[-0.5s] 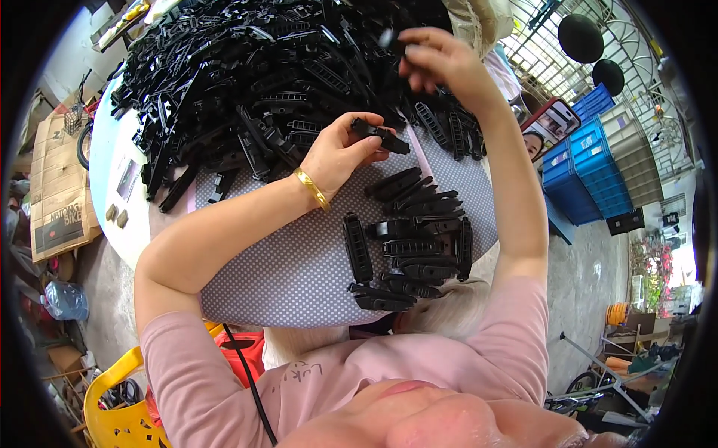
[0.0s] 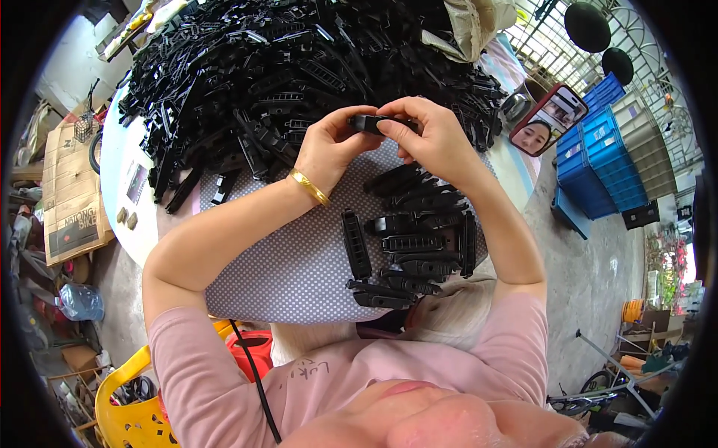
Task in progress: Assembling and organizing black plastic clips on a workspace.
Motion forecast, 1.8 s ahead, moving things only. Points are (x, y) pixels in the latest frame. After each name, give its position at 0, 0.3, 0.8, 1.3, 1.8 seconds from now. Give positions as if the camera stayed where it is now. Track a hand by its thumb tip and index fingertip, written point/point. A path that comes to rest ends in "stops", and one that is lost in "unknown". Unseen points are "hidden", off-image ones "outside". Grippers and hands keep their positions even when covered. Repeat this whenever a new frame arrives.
black plastic clip: (381, 124) (381, 122) (387, 125) (395, 149) (396, 147)
left hand: (372, 132)/(373, 111) (372, 132)/(368, 109) (375, 135)/(372, 109) (386, 166)/(389, 136) (393, 151)/(383, 117)
right hand: (384, 124)/(379, 116) (386, 125)/(384, 109) (388, 151)/(392, 116) (410, 83)/(406, 77) (412, 58)/(416, 49)

